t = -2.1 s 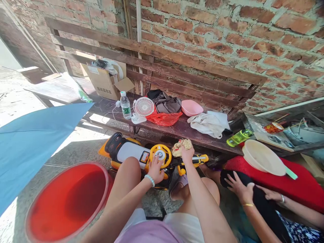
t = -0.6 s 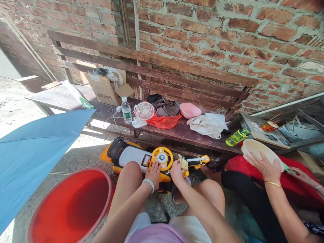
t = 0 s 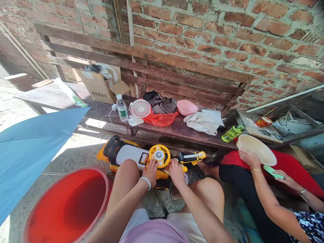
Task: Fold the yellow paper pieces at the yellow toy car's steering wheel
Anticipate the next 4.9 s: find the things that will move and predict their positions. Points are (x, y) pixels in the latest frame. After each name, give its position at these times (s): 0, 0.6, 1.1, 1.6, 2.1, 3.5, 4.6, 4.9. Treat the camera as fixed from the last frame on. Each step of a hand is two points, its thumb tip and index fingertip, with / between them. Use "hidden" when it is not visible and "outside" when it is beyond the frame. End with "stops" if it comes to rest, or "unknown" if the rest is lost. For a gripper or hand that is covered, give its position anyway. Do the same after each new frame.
crumpled yellow cloth: (172, 167) (172, 166) (167, 174) (161, 182) hidden (189, 167) (180, 148) (149, 157)
right hand: (172, 168)/(168, 163) (169, 168)/(165, 164) (161, 170)/(156, 162) (163, 182)/(161, 175) unknown

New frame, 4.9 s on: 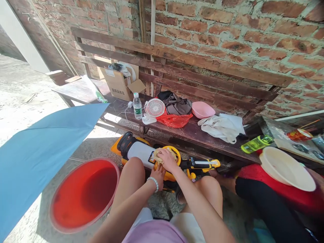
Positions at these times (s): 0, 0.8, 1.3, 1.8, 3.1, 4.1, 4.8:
crumpled yellow cloth: (158, 157) (174, 160) (165, 155) (171, 170) (169, 170) hidden (169, 162)
right hand: (163, 158)/(158, 156) (175, 162)/(177, 159) (166, 159)/(165, 152) (176, 175)/(172, 169) (168, 175)/(169, 167) unknown

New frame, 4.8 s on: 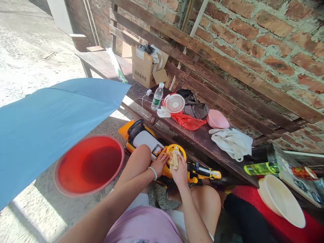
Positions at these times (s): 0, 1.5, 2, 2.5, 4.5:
crumpled yellow cloth: (174, 160) hidden (187, 154) (187, 160) (187, 160)
left hand: (164, 171)/(169, 158) (161, 173)/(169, 157) (164, 166)/(166, 151) (165, 159)/(168, 148) (166, 151)/(165, 146)

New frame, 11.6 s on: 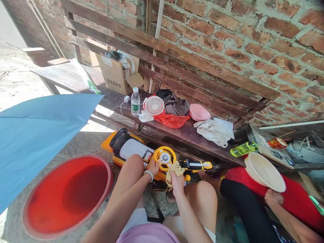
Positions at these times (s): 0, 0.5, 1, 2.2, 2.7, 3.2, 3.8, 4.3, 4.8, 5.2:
crumpled yellow cloth: (175, 171) (157, 155) (165, 150) (163, 154) (169, 161) (155, 159) (171, 164) (164, 156) (154, 165) (168, 176)
right hand: (170, 168)/(172, 165) (159, 158)/(159, 153) (167, 153)/(168, 149) (164, 155)/(164, 152) (171, 163)/(170, 160) (159, 157)/(156, 155) (173, 165)/(172, 161) (167, 153)/(166, 150) (157, 171)/(156, 165) (171, 184)/(169, 177)

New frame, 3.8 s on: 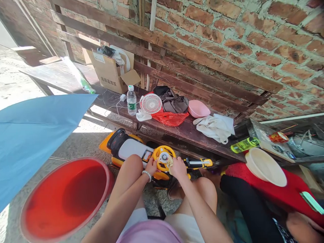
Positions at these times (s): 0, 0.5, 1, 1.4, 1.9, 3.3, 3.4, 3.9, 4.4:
crumpled yellow cloth: (170, 163) (163, 156) (153, 166) (168, 176) (190, 161) (190, 171) (196, 165) (194, 161) (189, 154)
left hand: (158, 159)/(157, 159) (153, 157)/(156, 160) (151, 156)/(157, 156) (157, 164)/(154, 155) (164, 168)/(165, 156) stops
right hand: (172, 164)/(172, 160) (165, 153)/(165, 150) (156, 172)/(155, 165) (171, 184)/(168, 177) (191, 161)/(189, 156) (192, 176)/(188, 171) (201, 170)/(196, 165) (195, 163)/(193, 162) (188, 159)/(188, 151)

